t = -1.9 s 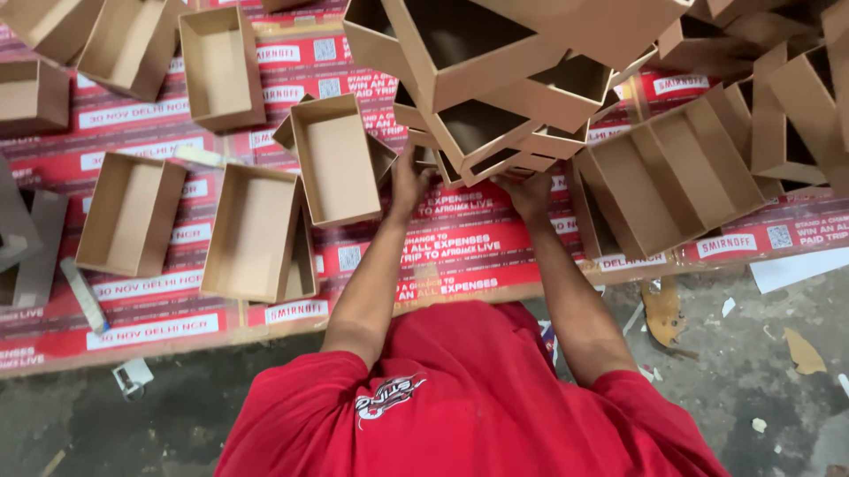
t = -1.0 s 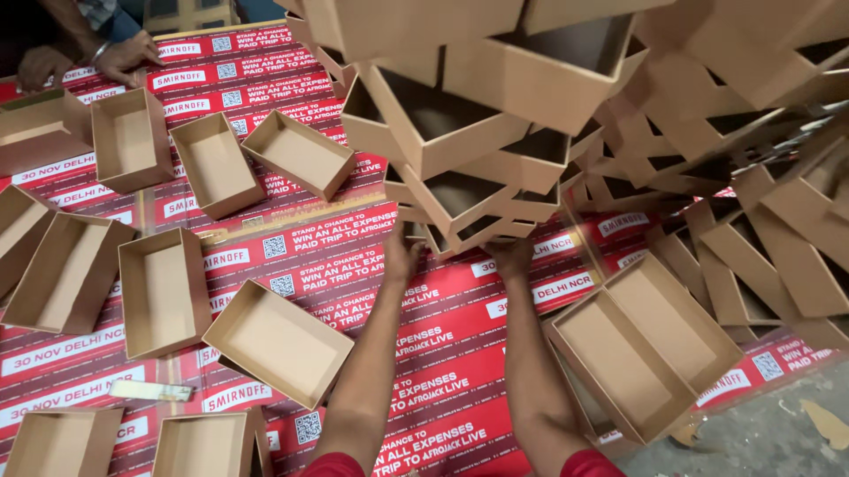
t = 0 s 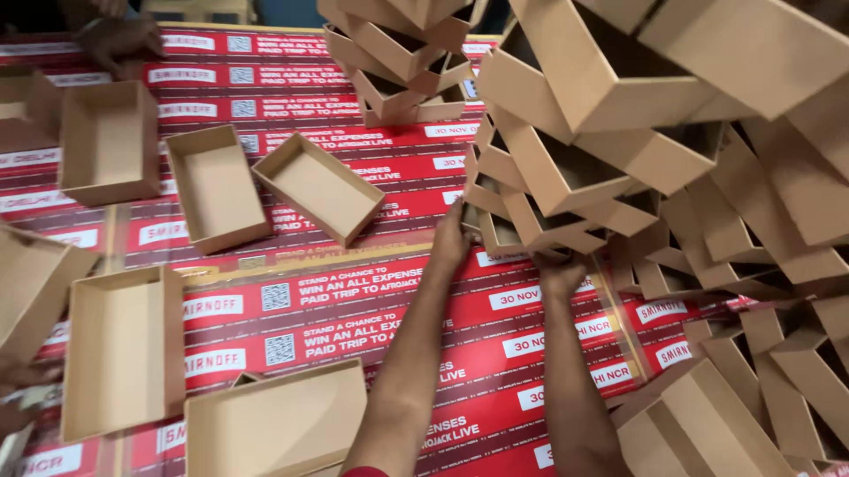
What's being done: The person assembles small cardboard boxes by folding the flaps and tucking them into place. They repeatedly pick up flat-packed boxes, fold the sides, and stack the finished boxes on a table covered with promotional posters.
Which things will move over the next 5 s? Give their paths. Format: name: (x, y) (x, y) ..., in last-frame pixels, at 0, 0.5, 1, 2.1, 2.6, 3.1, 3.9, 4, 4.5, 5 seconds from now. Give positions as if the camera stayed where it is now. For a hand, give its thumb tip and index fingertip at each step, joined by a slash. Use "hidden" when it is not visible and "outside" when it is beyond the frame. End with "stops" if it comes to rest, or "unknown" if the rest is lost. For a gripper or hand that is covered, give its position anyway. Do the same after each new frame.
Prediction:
tall stack of brown cardboard boxes: (584, 139) (547, 123) (545, 127) (548, 148) (547, 149) (548, 148) (531, 158) stops
gold smartphone: hidden hidden hidden (438, 107) (438, 107) (438, 107) (441, 110) (446, 117) (439, 135) (338, 306)
left hand: (470, 232)/(465, 195) (459, 211)/(456, 171) (473, 192)/(468, 154) (488, 185)/(475, 150) (487, 186)/(479, 151) (478, 178)/(484, 155) (461, 143)/(453, 133) (462, 145)/(460, 141) (456, 163)/(432, 136) (462, 260)/(435, 230)
right hand: (583, 243)/(573, 230) (525, 222)/(549, 209) (528, 209)/(556, 204) (533, 205)/(562, 205) (521, 205)/(562, 206) (523, 206)/(560, 206) (526, 209)/(559, 205) (527, 210)/(559, 206) (519, 214)/(549, 206) (473, 221)/(496, 205)

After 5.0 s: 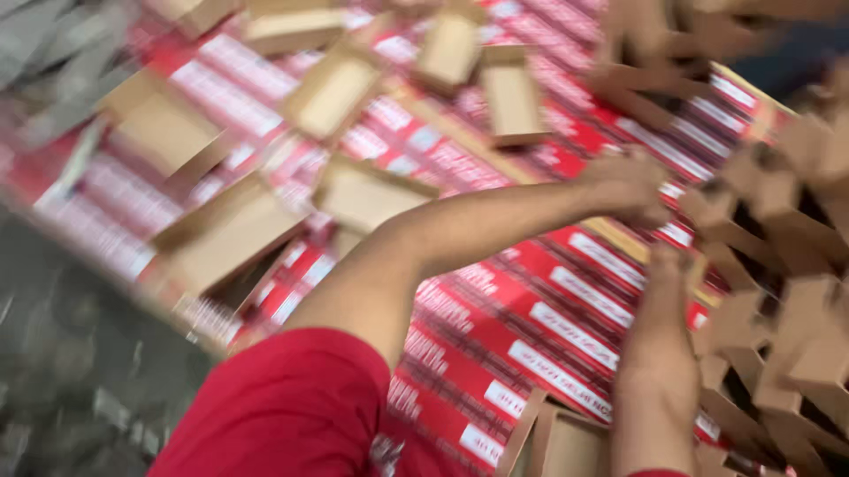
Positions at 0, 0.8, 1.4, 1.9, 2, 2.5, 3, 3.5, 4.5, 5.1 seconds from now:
gold smartphone: (492, 188) (110, 321) (181, 387) (247, 447) outside hidden hidden hidden hidden hidden
left hand: (648, 218)/(641, 177) (152, 325)/(159, 322) (194, 396)/(206, 407) (289, 449)/(289, 446) (307, 459)/(303, 463) outside outside outside outside outside
right hand: (665, 223)/(705, 227) (471, 277)/(504, 258) (177, 414)/(198, 406) (306, 397)/(320, 375) (327, 431)/(342, 405) outside outside outside outside unknown

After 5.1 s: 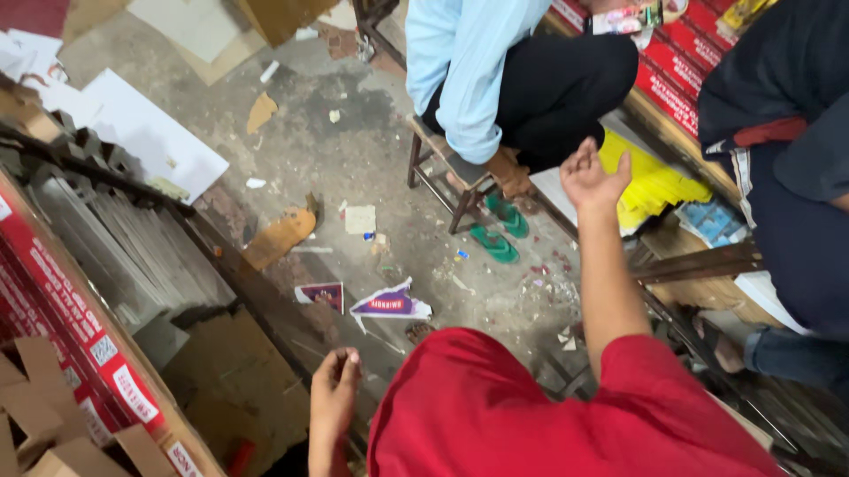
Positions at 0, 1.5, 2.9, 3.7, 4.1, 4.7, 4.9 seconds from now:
left hand: (354, 352)/(359, 354) (322, 316)/(312, 318) outside outside outside outside outside
right hand: (631, 148)/(594, 141) (604, 8)/(613, 12) outside outside outside outside outside

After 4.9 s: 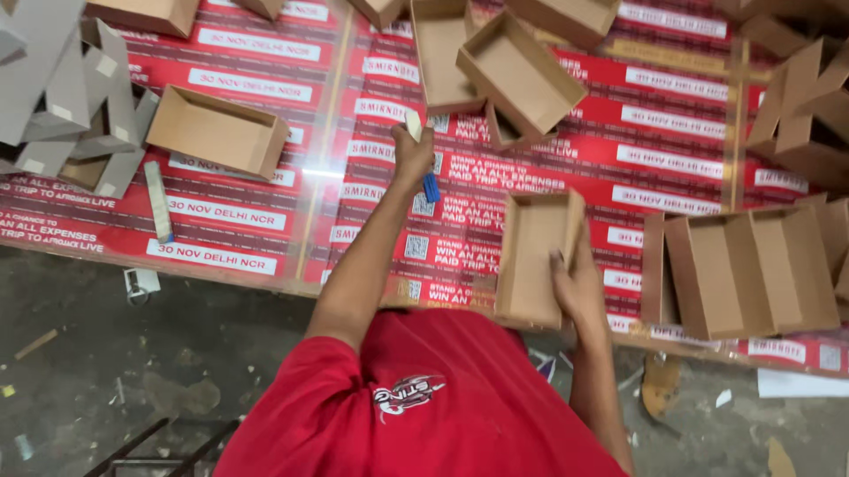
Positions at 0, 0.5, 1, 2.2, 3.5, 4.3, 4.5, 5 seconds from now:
cream flat tool with blue handle: (422, 156) (455, 160) (466, 194) hidden (452, 242) (435, 286) (407, 217) (434, 237)
open brown cardboard box: (539, 260) (500, 185) (495, 162) (489, 167) (472, 195) (474, 185) (461, 181) (477, 187)
left hand: (433, 125)/(415, 124) (455, 173)/(456, 159) (461, 197)/(470, 182) (443, 189)/(443, 182) (462, 252)/(488, 233) (454, 294)/(468, 291) (414, 216)/(420, 200) (458, 233)/(476, 212)
right hand: (555, 251)/(588, 218) (487, 197)/(491, 155) (495, 168)/(504, 142) (488, 199)/(511, 165) (486, 266)/(484, 240) (481, 254)/(484, 229) (469, 238)/(465, 211) (467, 233)/(470, 213)

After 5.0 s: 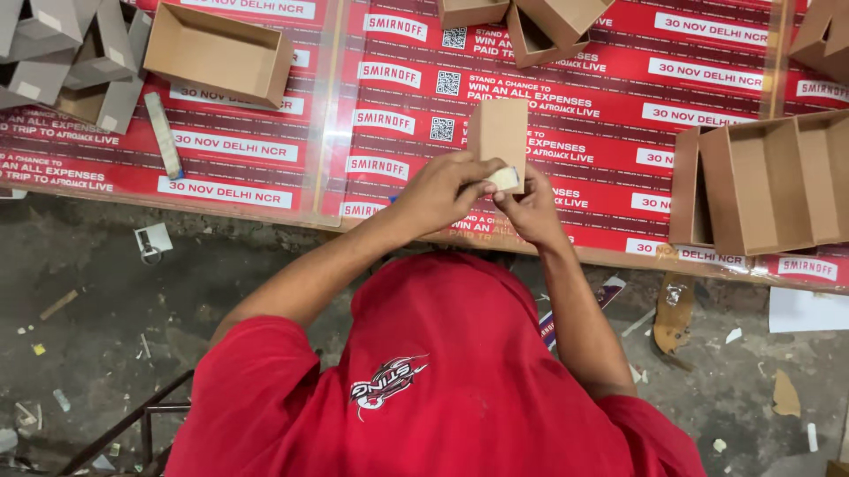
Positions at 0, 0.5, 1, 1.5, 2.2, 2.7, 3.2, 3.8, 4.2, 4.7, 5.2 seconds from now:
cream flat tool with blue handle: (462, 187) (445, 45) (438, 214) (482, 180) (500, 188) (481, 143) (527, 218) (458, 129) (468, 125) stops
open brown cardboard box: (499, 146) (502, 130) (516, 139) (511, 138) (516, 141) (538, 152) (526, 155) (574, 173) (691, 203) (846, 209) outside
open brown cardboard box: (566, 17) (566, 17) (566, 17) (566, 17) (566, 17) (566, 17) (566, 17) (566, 17) (566, 17) (566, 17) outside
left hand: (487, 182)/(506, 159) (477, 40)/(492, 17) (461, 218)/(473, 206) (501, 183)/(516, 166) (520, 203)/(517, 202) (484, 144)/(500, 123) (542, 226)/(551, 224) (467, 118)/(477, 93) (660, 186)/(671, 143) (823, 180)/(821, 149) (689, 11)/outside
right hand: (493, 187)/(495, 167) (503, 166)/(500, 144) (525, 158)/(525, 134) (498, 209)/(502, 193) (500, 218)/(507, 197) (543, 212)/(615, 175) (527, 216)/(587, 172) (618, 220)/(576, 218) (725, 278)/(665, 264) outside/(842, 274) outside

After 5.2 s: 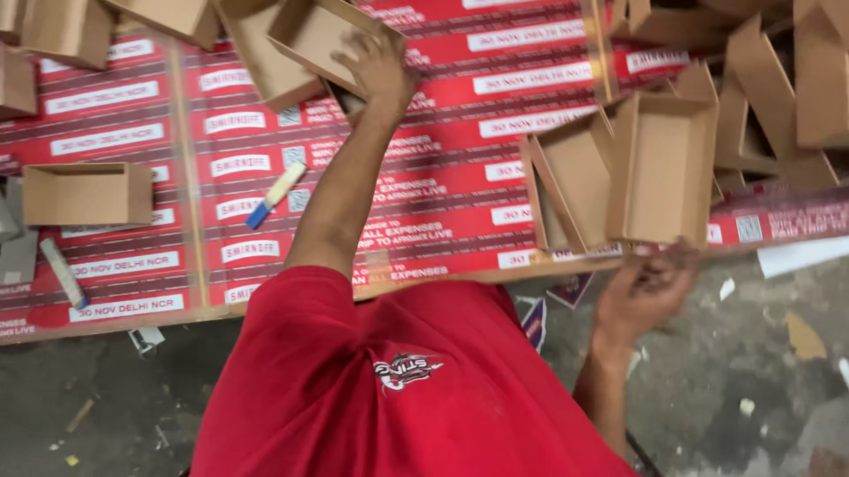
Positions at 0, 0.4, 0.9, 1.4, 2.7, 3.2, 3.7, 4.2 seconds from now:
cream flat tool with blue handle: (276, 195) (276, 195) (276, 179) (349, 204) (342, 182) (352, 203) (363, 226) (374, 250)
open brown cardboard box: (334, 42) (434, 162) (381, 181) (359, 177) (306, 159) (332, 185) (310, 189) (370, 170)
left hand: (418, 44)/(377, 15) (415, 235)/(421, 232) (278, 181)/(265, 167) (357, 198)/(356, 197) (362, 196)/(364, 179) (346, 190)/(341, 180) (378, 227)/(386, 207) (379, 251)/(382, 234)
right hand: (640, 251)/(680, 240) (448, 172)/(484, 130) (361, 175)/(366, 128) (342, 169)/(337, 136) (336, 189)/(334, 154) (366, 219)/(364, 192) (304, 166)/(280, 130) (401, 130)/(414, 95)

